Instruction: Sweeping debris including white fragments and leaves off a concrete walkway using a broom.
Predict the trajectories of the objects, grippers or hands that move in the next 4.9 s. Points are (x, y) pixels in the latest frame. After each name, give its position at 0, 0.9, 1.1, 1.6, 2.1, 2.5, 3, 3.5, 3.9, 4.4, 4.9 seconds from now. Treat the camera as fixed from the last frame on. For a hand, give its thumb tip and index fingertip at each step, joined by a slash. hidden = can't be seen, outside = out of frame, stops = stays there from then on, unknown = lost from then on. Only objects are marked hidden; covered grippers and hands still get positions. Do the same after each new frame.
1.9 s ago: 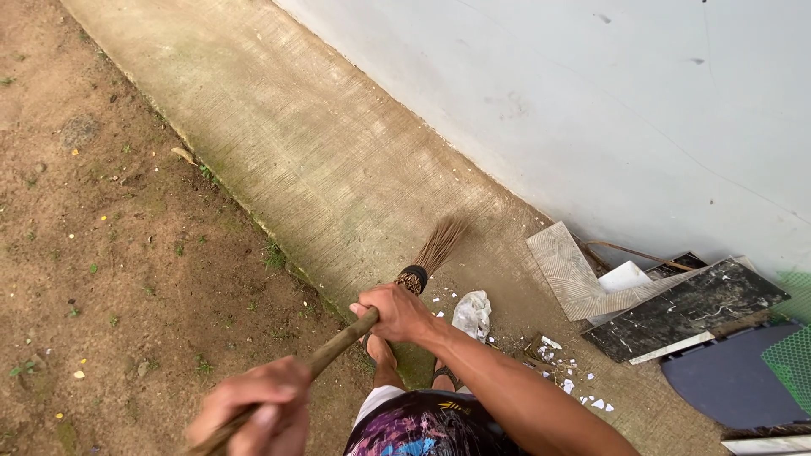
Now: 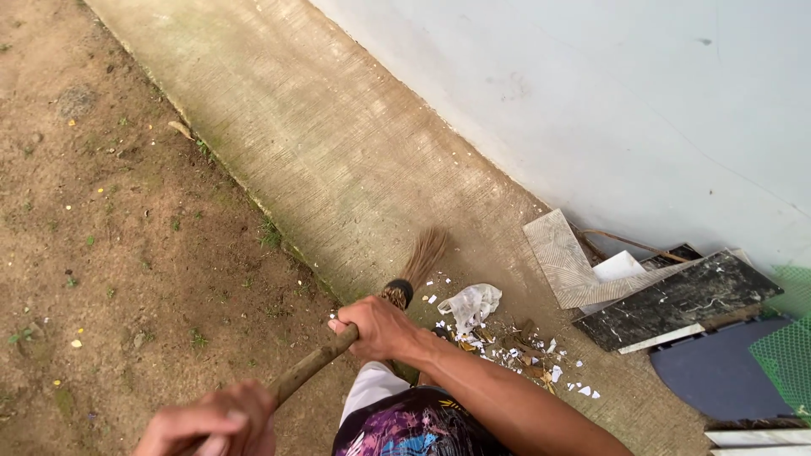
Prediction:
stick broom with wooden handle: (345, 338) (334, 388) (363, 420) outside outside outside outside outside outside outside outside
crumpled white plastic bag: (471, 305) (471, 305) (471, 305) (471, 305) (471, 305) (471, 305) (571, 389) (616, 429) (622, 444) stops
pile of white fragments and dry leaves: (513, 351) (513, 351) (499, 398) (515, 410) (537, 427) (543, 442) (558, 445) outside outside outside outside
left hand: (229, 441)/(236, 427) outside outside outside outside outside outside outside outside outside outside
right hand: (343, 333)/(357, 340) (327, 370)/(350, 377) (365, 402)/(376, 410) (371, 451)/(399, 449) outside outside outside outside outside outside outside

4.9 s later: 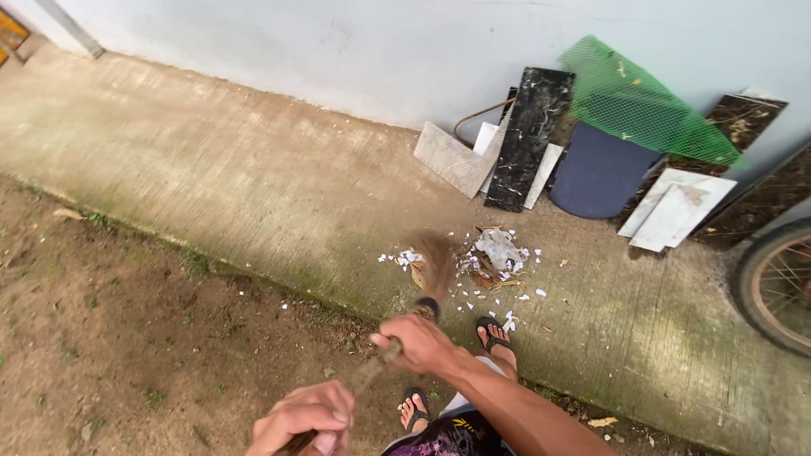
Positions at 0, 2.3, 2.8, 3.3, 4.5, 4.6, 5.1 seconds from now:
stick broom with wooden handle: (384, 356) (364, 354) (353, 384) (312, 373) (394, 162) (411, 145) (449, 72)
pile of white fragments and dry leaves: (474, 274) (539, 302) (509, 292) (498, 298) (542, 197) (548, 189) (569, 146)
left hand: (343, 432)/(341, 422) (260, 422)/(257, 449) unknown
right hand: (374, 336)/(399, 348) (354, 341)/(380, 348) (338, 374)/(369, 377) (292, 360)/(324, 363) (388, 198)/(388, 199) (406, 186)/(399, 186) (435, 101)/(434, 109)

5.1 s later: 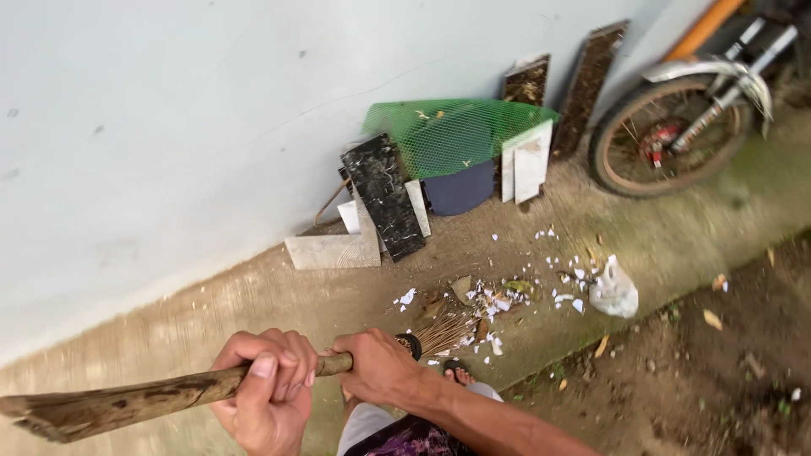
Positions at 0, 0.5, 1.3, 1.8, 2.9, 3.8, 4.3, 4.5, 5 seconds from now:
stick broom with wooden handle: (336, 364) (299, 317) (326, 330) (324, 334) (321, 374) (355, 364) (380, 368) (398, 362) (460, 316)
pile of white fragments and dry leaves: (488, 301) (482, 283) (482, 300) (502, 314) (515, 352) (515, 352) (563, 338) (576, 323) (642, 288)
left hand: (268, 356)/(283, 360) (231, 296)/(221, 325) (280, 319)/(260, 334) (227, 336)/(213, 353) (277, 349)/(257, 364) (307, 357)/(290, 367) (306, 378)/(294, 382) (358, 358)/(345, 365) (418, 329)/(409, 338)
right hand: (336, 366)/(341, 370) (307, 314)/(310, 325) (330, 320)/(329, 330) (331, 308)/(329, 325) (322, 349)/(324, 368) (356, 348)/(351, 347) (377, 334)/(382, 360) (390, 334)/(397, 351) (447, 290)/(453, 307)

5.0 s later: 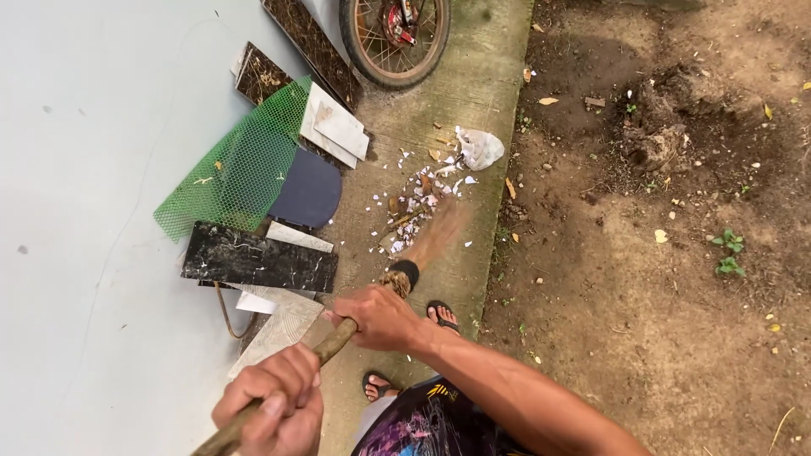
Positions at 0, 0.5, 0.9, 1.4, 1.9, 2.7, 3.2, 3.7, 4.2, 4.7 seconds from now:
stick broom with wooden handle: (341, 334) (368, 287) (361, 310) (355, 302) (324, 365) outside outside outside outside outside
pile of white fragments and dry leaves: (418, 203) (419, 207) (419, 207) (419, 207) (419, 207) (419, 207) (419, 207) (331, 312) (327, 280) (372, 253)
left hand: (280, 396)/(286, 406) (329, 304)/(330, 320) (291, 330)/(291, 348) (298, 342)/(302, 359) (251, 423)/(260, 442) outside outside outside outside outside
right hand: (332, 316)/(348, 324) (353, 282)/(368, 290) (352, 304)/(370, 316) (334, 296)/(356, 302) (318, 362)/(336, 358) outside outside outside outside (361, 445)/(360, 439)

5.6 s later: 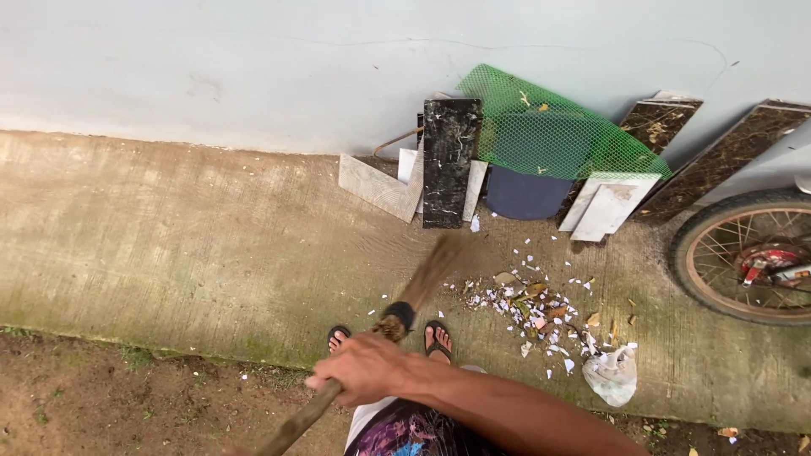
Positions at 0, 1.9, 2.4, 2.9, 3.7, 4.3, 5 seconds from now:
stick broom with wooden handle: (327, 394) (245, 391) (304, 395) (227, 382) (244, 409) (317, 383) (251, 434)
pile of white fragments and dry leaves: (528, 308) (528, 308) (528, 308) (528, 308) (528, 308) (496, 325) (450, 345)
right hand: (325, 386)/(339, 386) (243, 385)/(261, 381) (316, 378)/(328, 380) (237, 369)/(263, 365) (248, 389)/(276, 386) (337, 369)/(351, 375) (264, 418)/(288, 417)

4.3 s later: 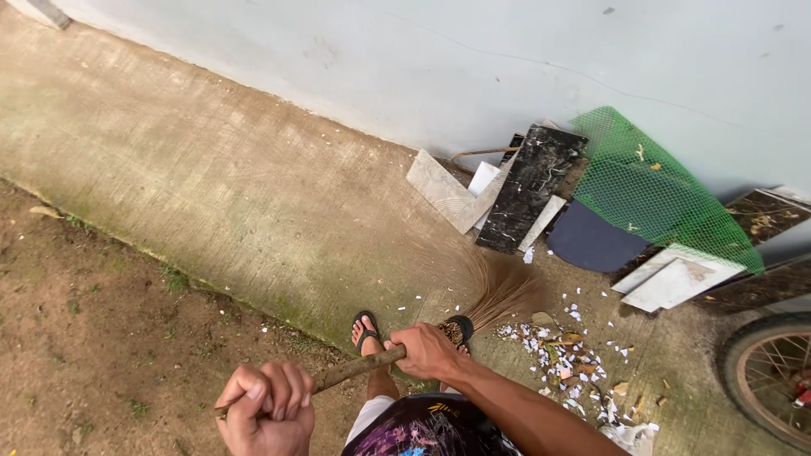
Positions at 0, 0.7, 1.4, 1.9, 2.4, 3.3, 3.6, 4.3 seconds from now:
stick broom with wooden handle: (389, 356) (323, 383) (245, 394) (309, 419) (264, 425) (221, 446) outside outside
pile of white fragments and dry leaves: (563, 357) (509, 363) stops
left hand: (255, 385)/(260, 410) outside outside outside unknown
right hand: (394, 351)/(406, 360) (321, 374)/(343, 380) (246, 384)/(270, 385) (323, 396)/(337, 401) (246, 422)/(274, 414) (218, 434)/(248, 420) (302, 442)/(314, 438) outside/(232, 453)

